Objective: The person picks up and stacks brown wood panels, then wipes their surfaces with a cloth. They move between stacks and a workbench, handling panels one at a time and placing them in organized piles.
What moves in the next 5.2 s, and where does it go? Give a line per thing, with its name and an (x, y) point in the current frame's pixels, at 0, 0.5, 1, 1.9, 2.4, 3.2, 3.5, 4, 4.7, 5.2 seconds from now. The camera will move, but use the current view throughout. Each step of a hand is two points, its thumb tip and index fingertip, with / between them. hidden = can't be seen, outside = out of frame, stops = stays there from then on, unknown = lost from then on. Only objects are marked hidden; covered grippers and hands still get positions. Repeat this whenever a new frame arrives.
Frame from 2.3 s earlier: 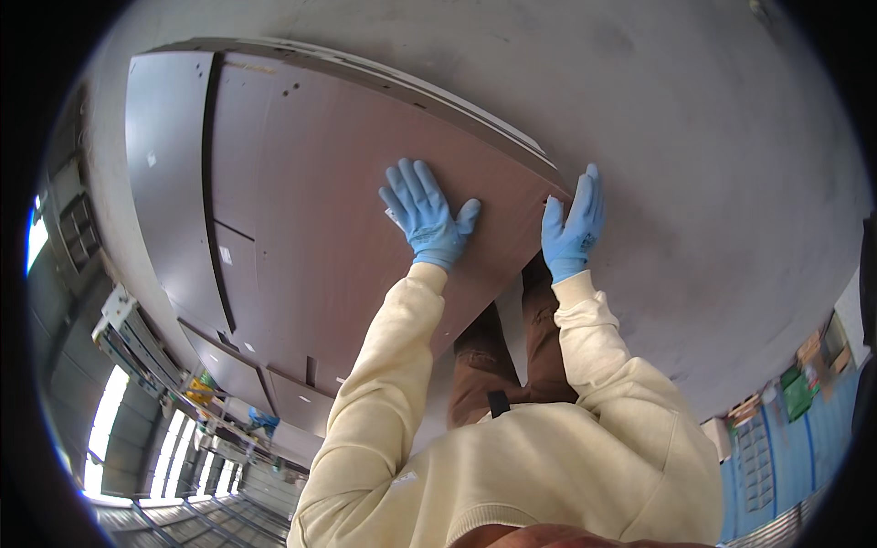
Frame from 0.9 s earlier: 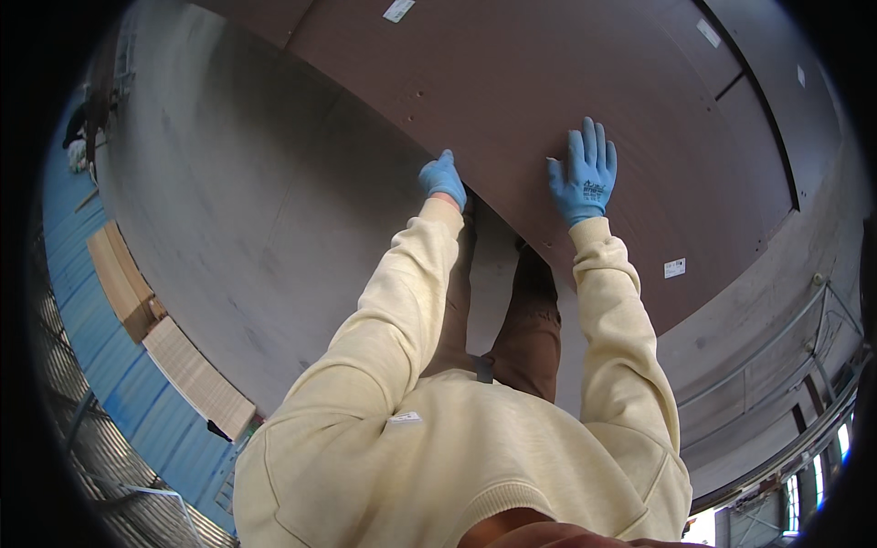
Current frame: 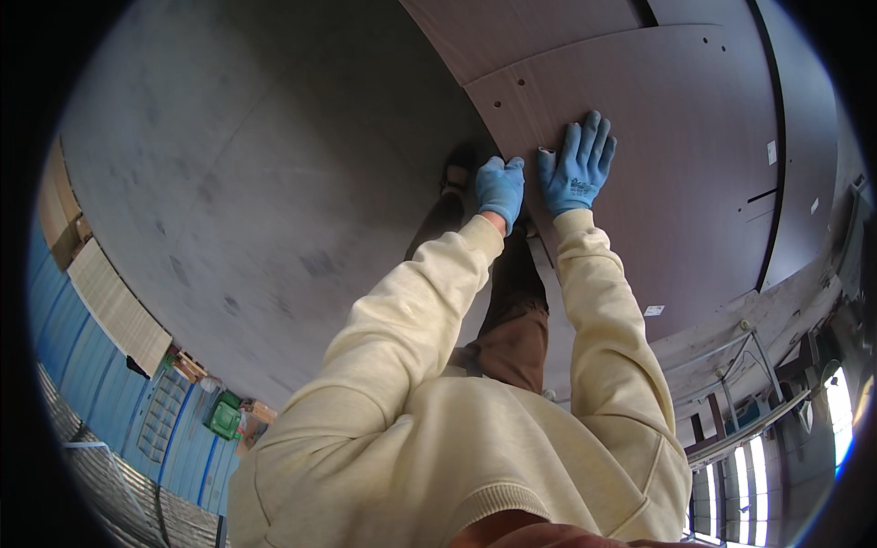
brown wood panel with white label: (658, 171) (665, 172) (666, 168) (667, 173) (673, 182) (661, 216) (669, 226) (694, 277) (694, 300) (687, 307)
left hand: (520, 160)/(514, 176) (525, 162)/(517, 177) (522, 167)/(525, 179) (528, 172)/(529, 184) (539, 189)/(536, 195) (538, 184)/(532, 187) (550, 193)/(533, 197) (659, 306)/(689, 297) (649, 314)/(685, 300) (651, 314)/(686, 301)
right hand: (544, 148)/(573, 126) (549, 152)/(574, 132) (572, 163)/(603, 145) (594, 175)/(623, 162) (595, 177)/(623, 164) (614, 192)/(638, 175) (672, 289)/(681, 298) (644, 329)/(641, 329) (648, 334)/(646, 333) (606, 352)/(595, 355)

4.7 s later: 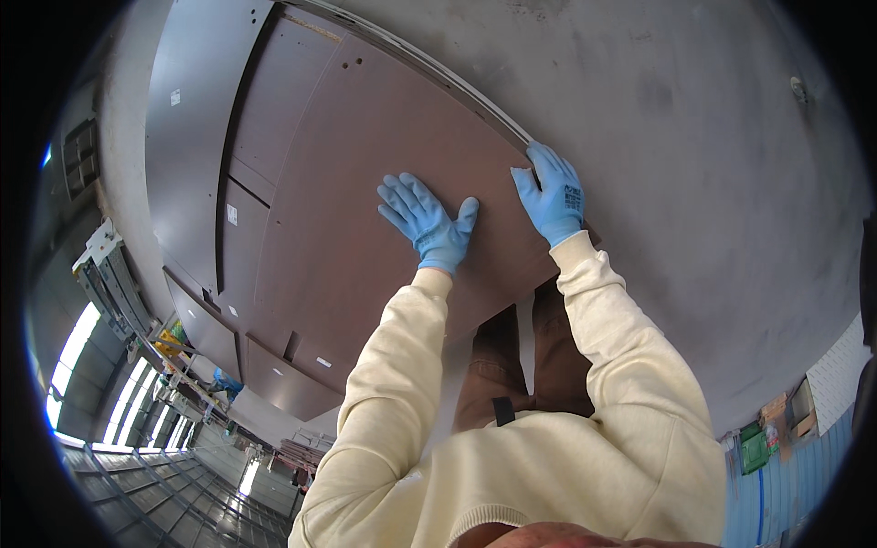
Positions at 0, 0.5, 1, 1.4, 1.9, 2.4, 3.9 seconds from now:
brown wood panel with white label: (370, 223) (387, 224) (385, 229) (361, 280) (354, 289) (358, 305) (367, 335)
left hand: (476, 200)/(403, 174) (471, 200)/(401, 175) (471, 198)/(402, 172) (401, 269)/(366, 287) (434, 328)/(441, 323) (431, 326)/(448, 322) (396, 354)/(403, 344)
right hand: (517, 169)/(531, 152) (592, 225)/(616, 222) (575, 238)/(568, 238) (554, 237)/(576, 218) (396, 335)/(378, 322) (400, 331)/(380, 314) (401, 324)/(376, 314)

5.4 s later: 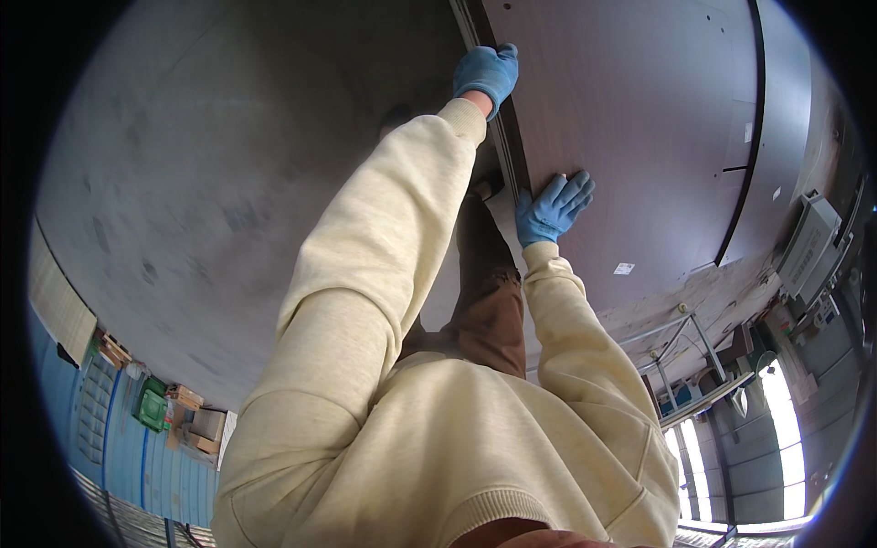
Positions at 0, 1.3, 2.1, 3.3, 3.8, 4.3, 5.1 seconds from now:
brown wood panel with white label: (641, 148) (619, 162) (643, 155) (643, 139) (643, 139) (643, 139) hidden
left hand: (511, 45)/(496, 71) (479, 34)/(468, 55) (462, 32)/(460, 42) unknown

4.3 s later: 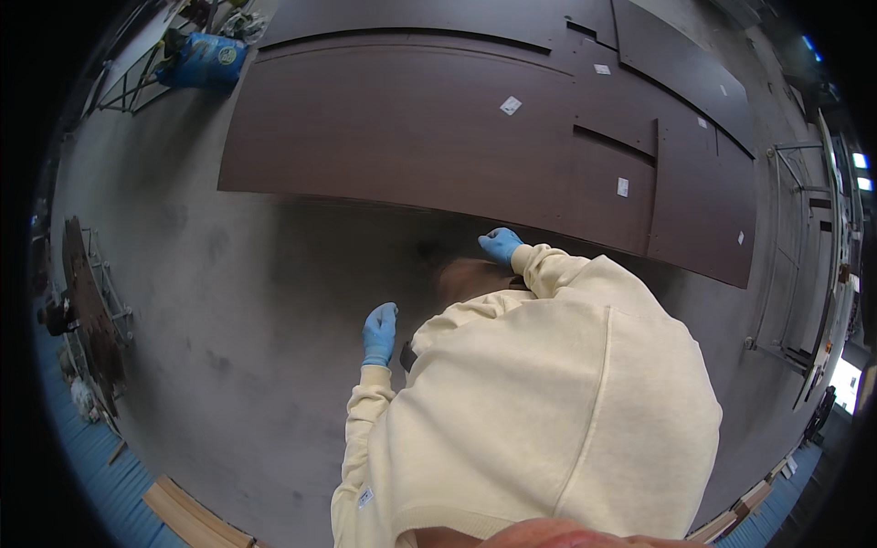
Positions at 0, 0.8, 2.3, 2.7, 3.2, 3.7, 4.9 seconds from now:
clear plastic water bottle with white cap: hidden (113, 64) (113, 64) (113, 64) (113, 64) (113, 64) (120, 42)
left hand: (388, 311)/(394, 312) (221, 338)/(227, 338) (125, 296)/(127, 296) (113, 275)/(116, 274) (96, 211)/(96, 213) (96, 170)/(99, 172) (103, 91)/(101, 90)
right hand: (475, 244)/(481, 246) (248, 228)/(264, 224) (134, 220)/(140, 218) (105, 207)/(111, 202) (116, 166)/(119, 168) (107, 114)/(111, 111) (123, 47)/(130, 40)

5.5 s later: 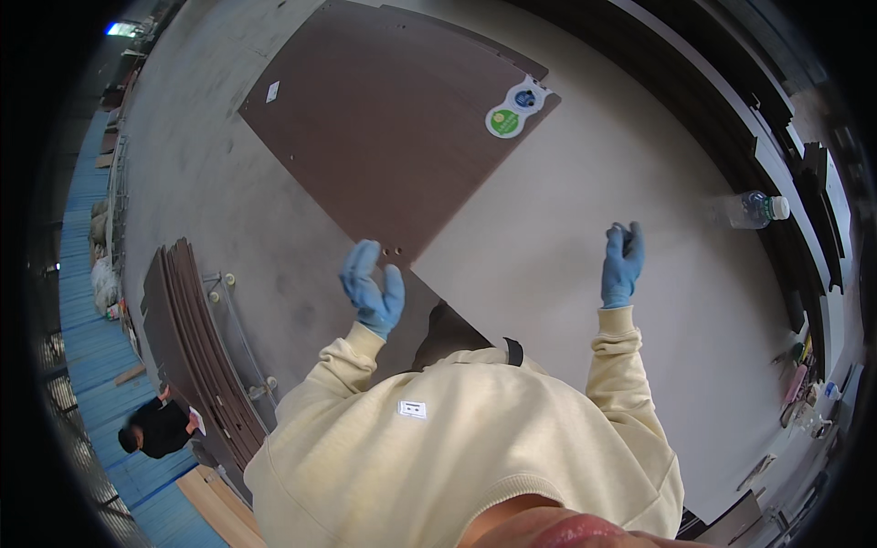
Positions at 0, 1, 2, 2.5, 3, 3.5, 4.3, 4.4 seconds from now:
brown wood panel with green and blue sticker: (386, 116) (364, 116) (387, 100) (434, 121) (553, 287) (568, 312) (591, 337) (590, 337)
left hand: (392, 264)/(372, 244) (272, 126)/(284, 131) (257, 80)/(248, 87) (254, 80)/(262, 88) (374, 161)/(373, 186) (402, 193)/(400, 214) (389, 209)/(392, 227) (387, 209)/(390, 227)
right hand: (618, 226)/(632, 220) (515, 149)/(498, 165) (518, 130)/(515, 154) (622, 232)/(605, 248) (677, 426)/(675, 426) (680, 430)/(677, 430) (683, 416)/(663, 422) (683, 416)/(663, 422)

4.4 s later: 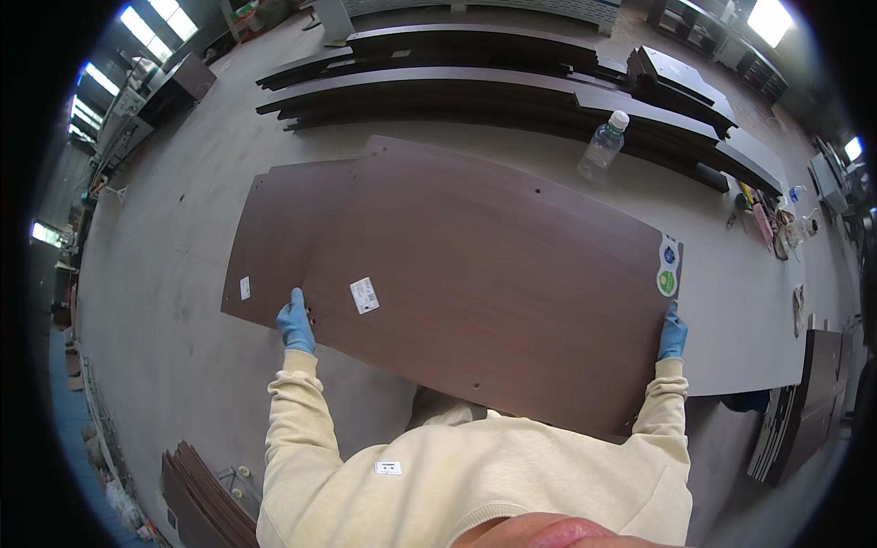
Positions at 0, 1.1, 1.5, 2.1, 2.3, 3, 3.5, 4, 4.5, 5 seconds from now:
brown wood panel with green and blue sticker: (496, 279) (517, 302) (513, 305) (521, 327) (519, 344) (447, 464) (447, 464) hidden hidden hidden
left hand: (295, 287)/(306, 304) (294, 327)/(298, 343) (299, 323)/(285, 342) (494, 345)/(456, 324) (510, 380)/(465, 373) (460, 547)/(431, 547) outside outside outside outside
right hand: (673, 300)/(664, 325) (647, 289)/(639, 308) (645, 291)/(639, 305) (648, 282)/(640, 283) (645, 278)/(665, 265) (398, 514)/(379, 503) outside/(345, 547) outside outside outside

